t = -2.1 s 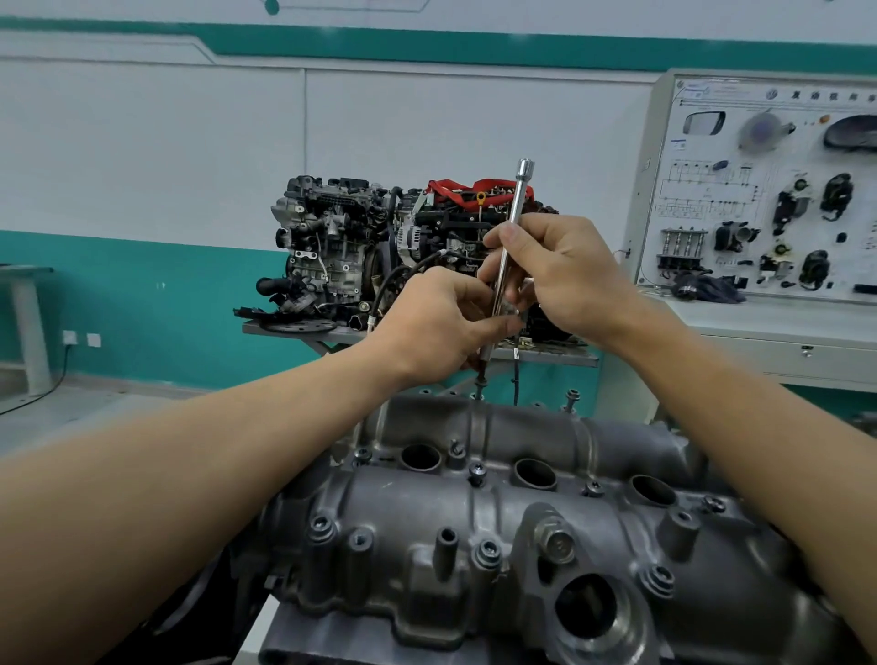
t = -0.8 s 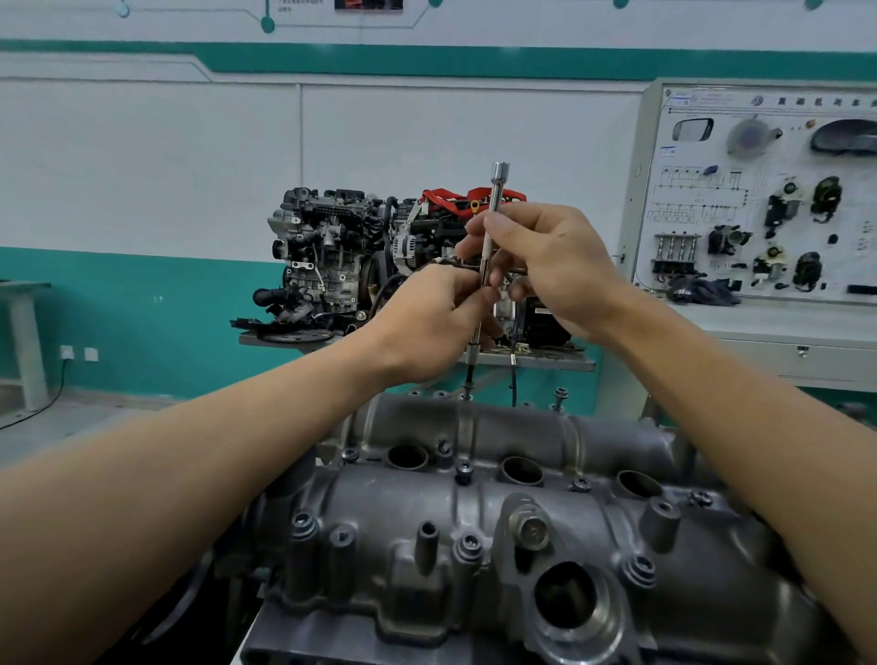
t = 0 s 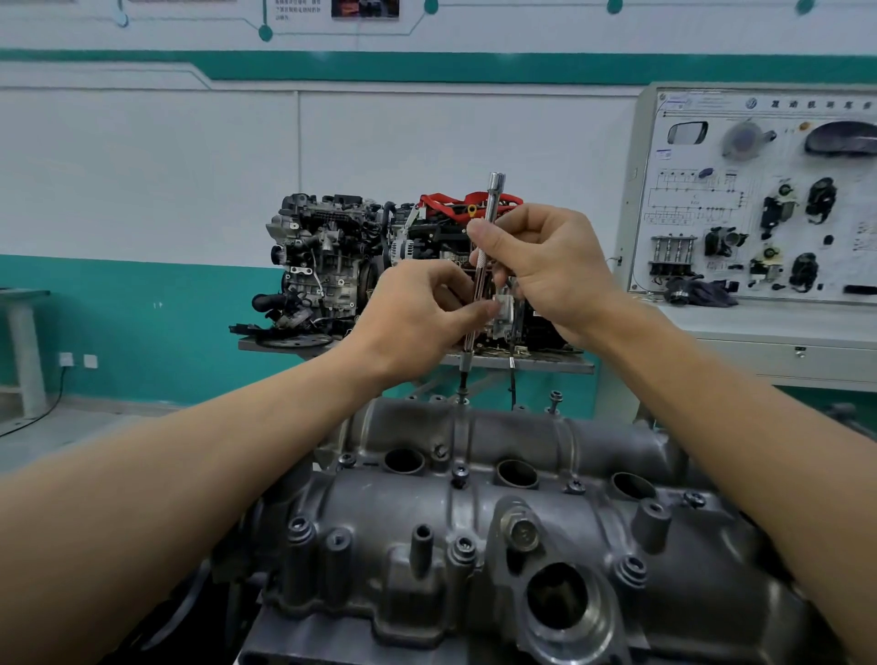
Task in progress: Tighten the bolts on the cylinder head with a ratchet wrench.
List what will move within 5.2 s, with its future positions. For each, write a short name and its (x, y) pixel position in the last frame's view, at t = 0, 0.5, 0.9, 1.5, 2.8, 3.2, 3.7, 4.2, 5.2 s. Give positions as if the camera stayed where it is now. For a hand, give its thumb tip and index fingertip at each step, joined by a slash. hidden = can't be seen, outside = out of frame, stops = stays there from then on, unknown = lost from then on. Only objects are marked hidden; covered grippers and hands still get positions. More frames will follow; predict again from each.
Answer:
left hand: (500, 301)/(475, 311) (501, 311)/(474, 331) (505, 312)/(478, 324) (503, 323)/(469, 330) (485, 317)/(475, 336) (501, 320)/(469, 339) (503, 317)/(471, 343) (496, 305)/(466, 342) (496, 316)/(487, 326)
right hand: (473, 225)/(484, 245) (470, 231)/(491, 251) (467, 239)/(482, 250) (465, 242)/(475, 244) (464, 248)/(467, 263) (455, 257)/(476, 261) (448, 259)/(488, 284) (458, 253)/(469, 268) (466, 251)/(503, 270)

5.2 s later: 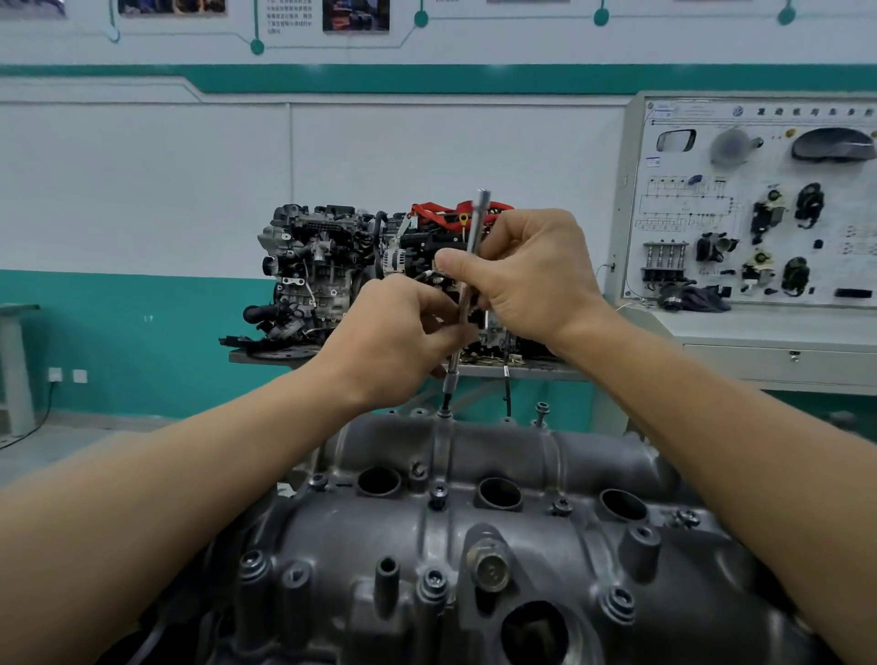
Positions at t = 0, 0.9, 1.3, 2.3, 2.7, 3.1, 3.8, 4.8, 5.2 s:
chrome extension bar: (466, 285) (456, 282) (536, 232) (572, 281) (569, 279) (563, 278) stops
bit socket with dark tip: (448, 389) (446, 388) (527, 344) (545, 390) stops
left hand: (477, 325)/(468, 336) (455, 343)/(455, 358) (543, 294)/(527, 310) (573, 333)/(562, 350) (585, 338)/(551, 349) (585, 328)/(574, 348) (587, 316)/(559, 328) (583, 311)/(567, 340) (571, 305)/(548, 336)
right hand: (444, 258)/(482, 277) (440, 262)/(444, 296) (529, 201)/(521, 234) (571, 255)/(557, 261) (555, 262)/(573, 267) (560, 257)/(561, 262) (554, 256)/(580, 254) (554, 258)/(560, 262) (556, 261)/(546, 260)

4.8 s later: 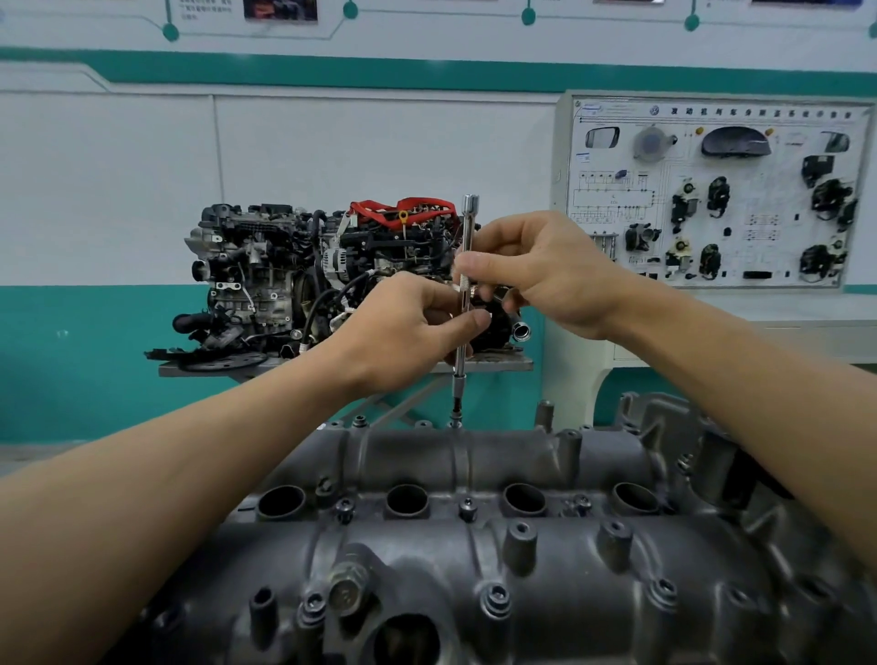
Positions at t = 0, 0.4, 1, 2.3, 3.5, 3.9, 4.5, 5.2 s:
right hand: (454, 264)/(461, 267) (458, 266)/(447, 266) (463, 266)/(450, 268) (447, 268)/(458, 273) (449, 272)/(449, 277) (453, 262)/(442, 279) (454, 248)/(453, 272) (464, 264)/(453, 272)

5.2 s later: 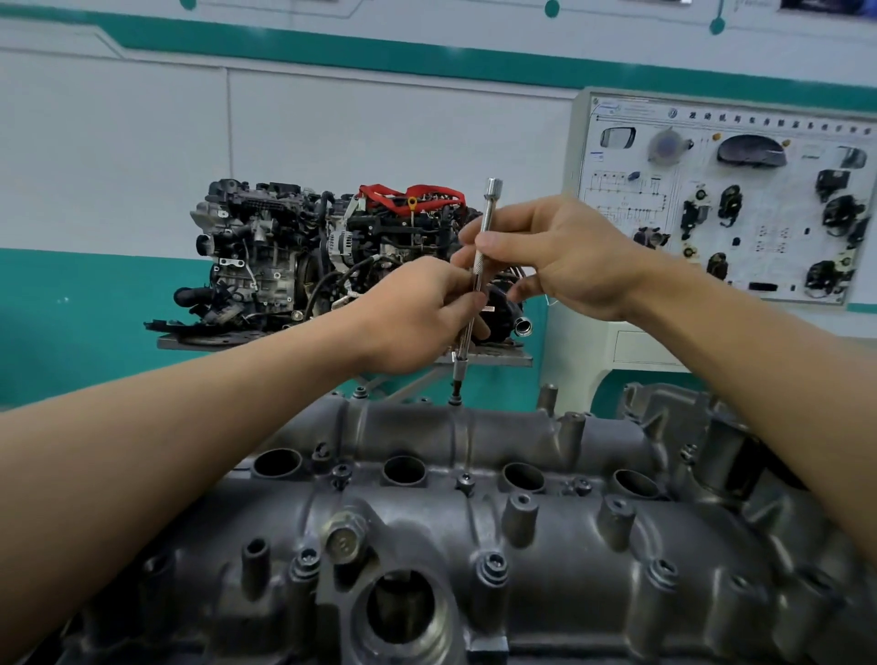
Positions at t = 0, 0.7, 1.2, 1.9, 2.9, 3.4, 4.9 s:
chrome extension bar: (478, 270) (471, 270) (462, 271) (540, 231) (570, 269) stops
bit socket with dark tip: (458, 377) (460, 379) (457, 378) (560, 333) (556, 370) stops
left hand: (482, 291)/(475, 327) (485, 298)/(463, 331) (479, 335)/(449, 361) (565, 288)/(553, 315) (574, 314)/(576, 332) (576, 317)/(586, 331) (583, 305)/(574, 329)
right hand: (476, 240)/(465, 247) (463, 259)/(462, 254) (447, 255)/(471, 266) (524, 190)/(532, 211) (565, 239)/(553, 267) (568, 248)/(554, 261) (576, 239)/(559, 256)

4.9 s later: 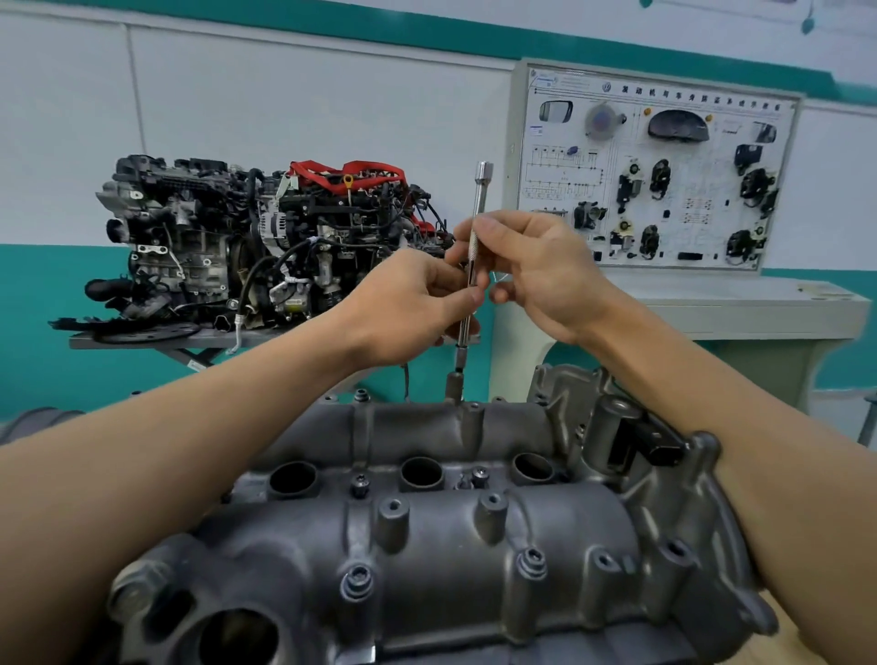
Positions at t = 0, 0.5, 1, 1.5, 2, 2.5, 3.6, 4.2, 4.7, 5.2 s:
left hand: (485, 290)/(480, 313) (492, 286)/(474, 312) (485, 298)/(476, 314) (487, 308)/(474, 321) (490, 308)/(459, 336) (494, 306)/(463, 337) (492, 305)/(488, 304) (497, 304)/(480, 312) (475, 300)/(486, 308) (479, 315)/(487, 320)
right hand: (474, 222)/(458, 240) (480, 228)/(458, 235) (463, 245)/(466, 233) (463, 236)/(461, 252) (469, 230)/(464, 258) (463, 238)/(473, 258) (456, 254)/(469, 265) (468, 235)/(473, 256) (464, 241)/(473, 252) (464, 248)/(454, 260)

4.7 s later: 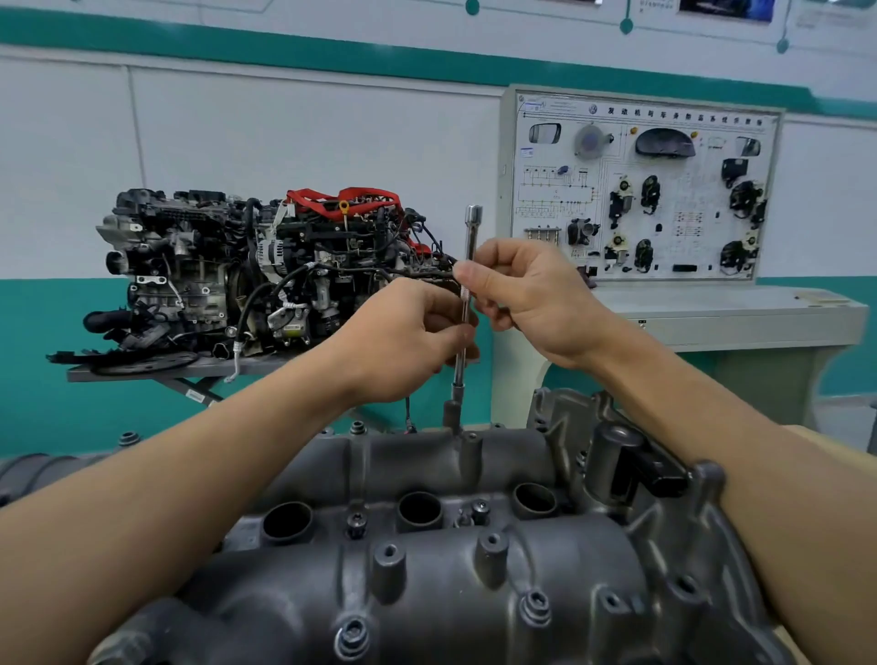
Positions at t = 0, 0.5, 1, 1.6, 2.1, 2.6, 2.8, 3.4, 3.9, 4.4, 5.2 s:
chrome extension bar: (465, 295) (459, 297) (460, 298) (460, 297) (461, 299) (473, 246) (616, 200) outside outside outside hidden
bit socket with dark tip: (456, 394) (458, 394) (456, 394) (457, 392) (457, 388) (474, 349) (555, 304) outside outside outside outside
left hand: (468, 327)/(479, 335) (472, 343)/(481, 347) (470, 334)/(478, 343) (467, 336)/(479, 345) (470, 342)/(477, 361) (483, 286)/(491, 312) (564, 260)/(587, 298) outside outside outside outside
right hand: (455, 270)/(464, 281) (454, 276)/(446, 289) (440, 278)/(469, 288) (454, 270)/(449, 299) (449, 270)/(474, 312) (456, 196)/(488, 249) (622, 155)/(614, 191) outside outside outside unknown

